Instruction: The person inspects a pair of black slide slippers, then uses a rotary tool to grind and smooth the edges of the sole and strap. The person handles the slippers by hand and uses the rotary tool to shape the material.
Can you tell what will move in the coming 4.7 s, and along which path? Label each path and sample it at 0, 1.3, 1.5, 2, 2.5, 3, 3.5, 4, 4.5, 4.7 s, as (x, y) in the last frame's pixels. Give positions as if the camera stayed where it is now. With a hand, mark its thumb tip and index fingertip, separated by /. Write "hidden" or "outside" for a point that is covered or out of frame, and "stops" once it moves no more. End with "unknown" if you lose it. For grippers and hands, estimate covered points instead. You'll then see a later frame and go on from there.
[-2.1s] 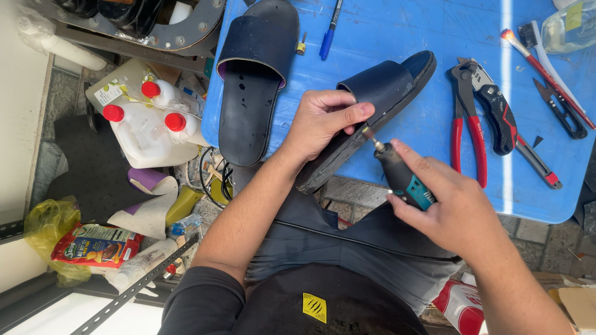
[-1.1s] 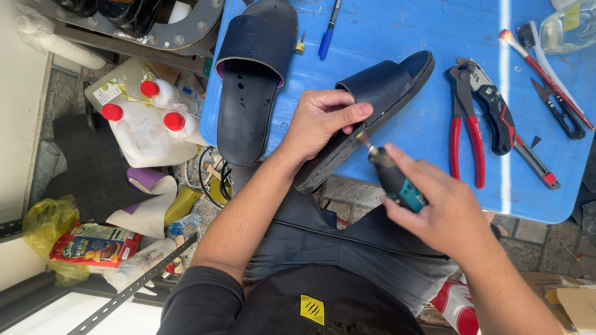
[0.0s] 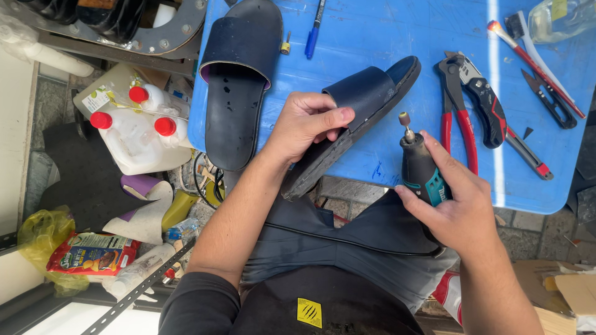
black and teal rotary tool: (424, 181) (409, 176) (406, 176) (404, 175) (396, 180) (385, 191) (386, 195) (386, 196) (403, 184) (398, 187)
right hand: (400, 192)/(427, 134) (390, 188)/(403, 126) (386, 190)/(399, 128) (380, 193)/(393, 132) (373, 196)/(386, 137) (369, 202)/(378, 143) (370, 208)/(375, 148) (368, 212)/(377, 151) (380, 206)/(391, 142) (380, 203)/(390, 141)

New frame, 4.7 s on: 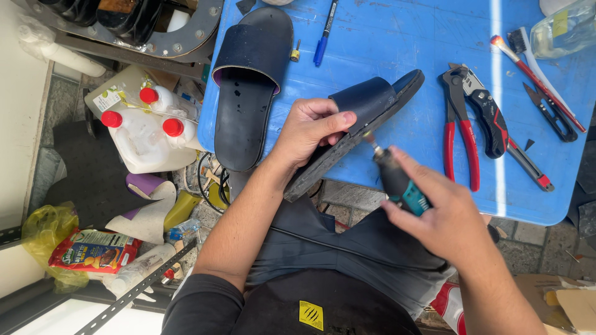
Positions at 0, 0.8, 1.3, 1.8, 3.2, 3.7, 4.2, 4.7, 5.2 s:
black slide slipper: (359, 125) (358, 109) (360, 121) (361, 129) stops
black and teal rotary tool: (403, 192) (449, 196) (449, 209) (432, 199) (398, 204) (423, 197) (417, 202) (438, 194) (434, 191)
left hand: (352, 116)/(343, 128) (364, 160)/(349, 92) (329, 155)/(348, 129) (341, 162)/(342, 146) (333, 164)/(339, 149) stops
right hand: (385, 207)/(396, 146) (435, 194)/(461, 144) (422, 209)/(460, 157) (407, 206)/(435, 151) (377, 214)/(404, 159) (396, 206)/(429, 153) (396, 211)/(425, 156) (408, 204)/(441, 148) (408, 205)/(438, 146)

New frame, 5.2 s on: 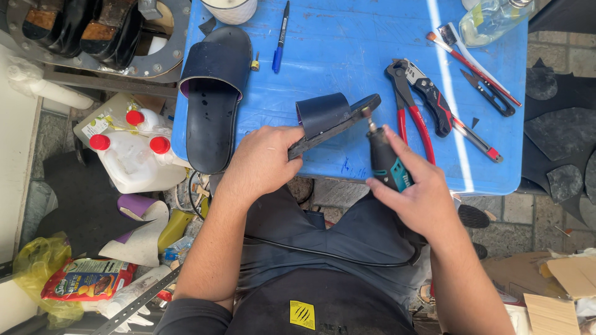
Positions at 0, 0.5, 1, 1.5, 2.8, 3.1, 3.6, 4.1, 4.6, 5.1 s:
black slide slipper: (316, 126) (318, 125) (318, 126) (316, 126) (316, 121) (314, 121) (327, 111) (331, 114) (338, 102) (318, 154)
black and teal rotary tool: (391, 172) (390, 173) (389, 177) (381, 180) (381, 177) (374, 180) (421, 185) (431, 187) (433, 185) (442, 188)
left hand: (298, 160)/(304, 144) (300, 161)/(303, 145) (299, 161)/(304, 144) (298, 159)/(299, 144) (297, 159)/(300, 143) (296, 158)/(301, 142) (317, 142)/(315, 118) (332, 159)/(326, 99) (365, 110)/(352, 78) (313, 202)/(312, 126)
right hand: (371, 189)/(388, 131) (372, 187)/(389, 130) (370, 189)/(387, 130) (361, 192)/(378, 135) (359, 190)/(378, 135) (352, 193)/(367, 136) (409, 185)/(427, 141) (427, 183)/(448, 143) (414, 182)/(441, 144) (425, 189)/(447, 142)

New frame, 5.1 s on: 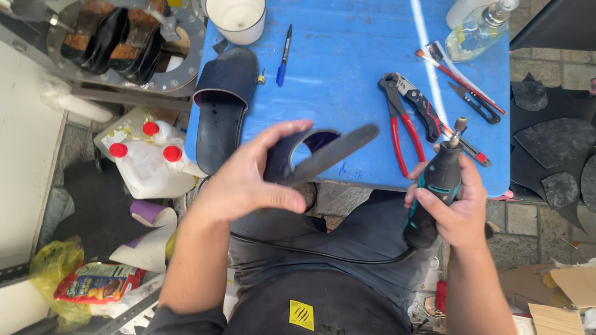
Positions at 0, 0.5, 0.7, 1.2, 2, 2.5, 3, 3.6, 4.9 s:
black slide slipper: (312, 158) (292, 183) (331, 201) (341, 202) stops
black and teal rotary tool: (434, 192) (448, 203) (434, 214) (421, 224) (408, 241) (409, 237) (407, 243) (401, 247) (386, 262)
left hand: (307, 203)/(307, 132) (305, 207)/(277, 167) (336, 228)/(316, 182) (339, 225)/(325, 181) stops
right hand: (418, 192)/(438, 147) (432, 224)/(424, 174) (419, 232)/(417, 180) (405, 243)/(404, 191) (392, 255)/(385, 202) (392, 255)/(386, 200) (388, 256)/(382, 206) (383, 261)/(379, 213) (380, 271)/(371, 226)

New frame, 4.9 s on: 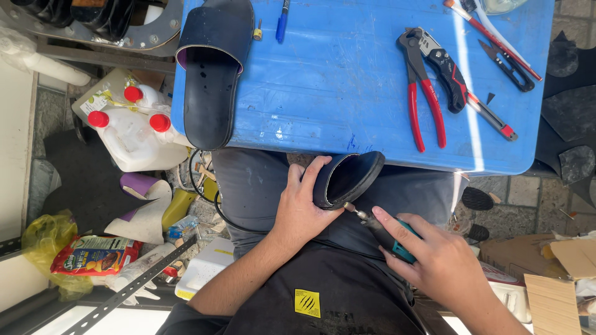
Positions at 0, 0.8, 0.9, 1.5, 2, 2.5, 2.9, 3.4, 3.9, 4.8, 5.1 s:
black slide slipper: (346, 181) (346, 179) (346, 179) (260, 132) (332, 106) (341, 122) (341, 122) (333, 116) stops
black and teal rotary tool: (396, 242) (397, 239) (391, 240) (449, 206) (428, 187) (422, 171) (418, 169) (424, 172) (422, 167) (376, 178) (370, 179)
left hand: (347, 203)/(327, 155) (350, 205)/(327, 155) (351, 206)/(326, 155) (247, 154)/(242, 124) (307, 136)/(270, 99) (279, 172)/(290, 125) (329, 185)/(317, 149) (305, 161)/(300, 106) (302, 151)/(299, 100) stops
right hand: (388, 251)/(381, 204) (386, 250)/(375, 204) (386, 254)/(373, 206) (439, 210)/(447, 158) (415, 186)/(444, 143) (412, 165)/(438, 127) (410, 163)/(436, 129) (401, 172)/(425, 129) (396, 165)/(420, 117) (355, 191)/(370, 137) (351, 193)/(367, 139)

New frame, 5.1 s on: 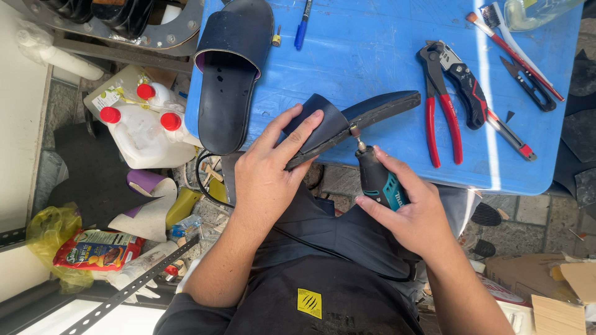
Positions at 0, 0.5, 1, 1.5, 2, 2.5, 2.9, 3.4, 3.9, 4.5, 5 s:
black and teal rotary tool: (383, 188) (395, 180) (391, 179) (387, 183) (390, 183) (382, 182) (375, 186) (375, 186) (385, 180) (391, 179) (386, 184)

